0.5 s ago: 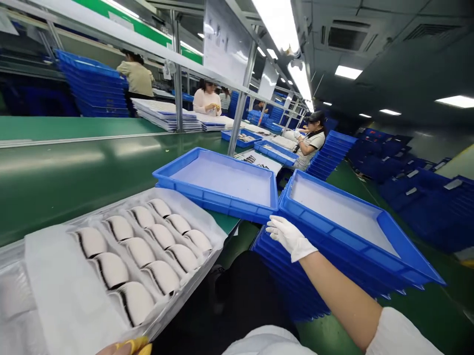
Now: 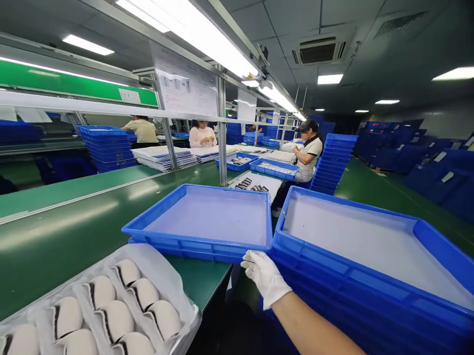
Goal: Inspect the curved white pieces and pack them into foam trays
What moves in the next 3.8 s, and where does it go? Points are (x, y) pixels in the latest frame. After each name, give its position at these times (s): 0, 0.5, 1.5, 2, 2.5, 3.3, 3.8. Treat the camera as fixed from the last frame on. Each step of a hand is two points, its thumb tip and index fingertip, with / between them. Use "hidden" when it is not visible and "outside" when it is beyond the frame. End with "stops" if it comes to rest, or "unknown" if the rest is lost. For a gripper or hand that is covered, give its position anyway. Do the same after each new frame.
empty blue tray with white liner: (207, 219) (214, 214) (233, 202) (252, 191) (357, 211) (360, 212) (376, 226)
right hand: (251, 249)/(252, 253) (261, 243)/(255, 254) unknown

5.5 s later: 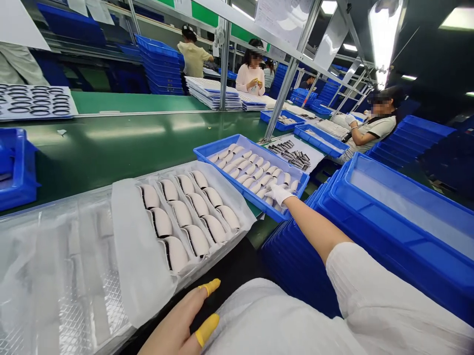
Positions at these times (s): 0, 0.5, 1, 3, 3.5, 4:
pair of curved white pieces: (276, 193) (285, 195) (260, 241) hidden hidden hidden
left hand: (211, 312)/(216, 284) (236, 282)/(235, 256) (233, 249)/(231, 232) outside outside outside

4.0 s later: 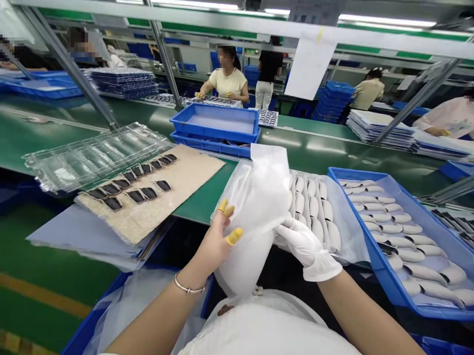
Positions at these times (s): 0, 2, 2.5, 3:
white foam sheet: (256, 217) (300, 204) (273, 197) (282, 208)
left hand: (242, 227)/(233, 205) (257, 184)/(258, 185) (227, 164)/(227, 166) (234, 179)/(233, 177)

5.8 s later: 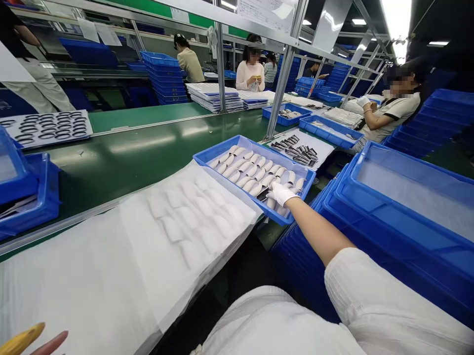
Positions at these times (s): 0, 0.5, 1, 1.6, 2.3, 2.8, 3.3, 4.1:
pair of curved white pieces: hidden (273, 197) (256, 195) (190, 274) (197, 291) (194, 291) (185, 300) (175, 299)

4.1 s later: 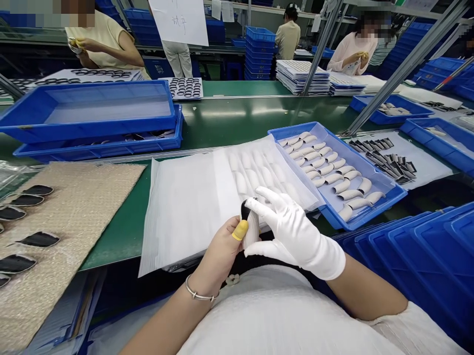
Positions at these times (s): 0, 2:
pair of curved white pieces: (250, 225) (214, 219)
left hand: (249, 217)/(255, 225) (205, 233)/(207, 223)
right hand: (246, 255)/(246, 204) (195, 202)/(218, 206)

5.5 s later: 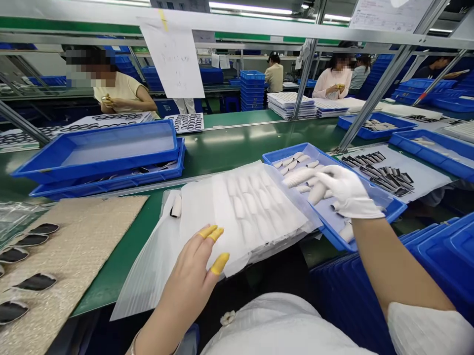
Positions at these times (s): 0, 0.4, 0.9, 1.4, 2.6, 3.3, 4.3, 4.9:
pair of curved white pieces: (307, 183) (249, 241) (247, 249) (249, 249) (242, 253) (240, 250) (240, 251) (235, 244)
left hand: (223, 255)/(222, 233) (246, 247)/(244, 237) (243, 248)/(253, 247) (248, 250)/(255, 246) (231, 249)/(250, 253) (240, 243)/(242, 243) (229, 246)/(245, 249) (228, 244)/(239, 248)
right hand: (315, 177)/(313, 181) (253, 220)/(252, 218) (247, 229)/(251, 228) (248, 230)/(251, 228) (243, 228)/(240, 223) (238, 274)/(226, 241) (235, 272)/(230, 236) (234, 266)/(234, 216)

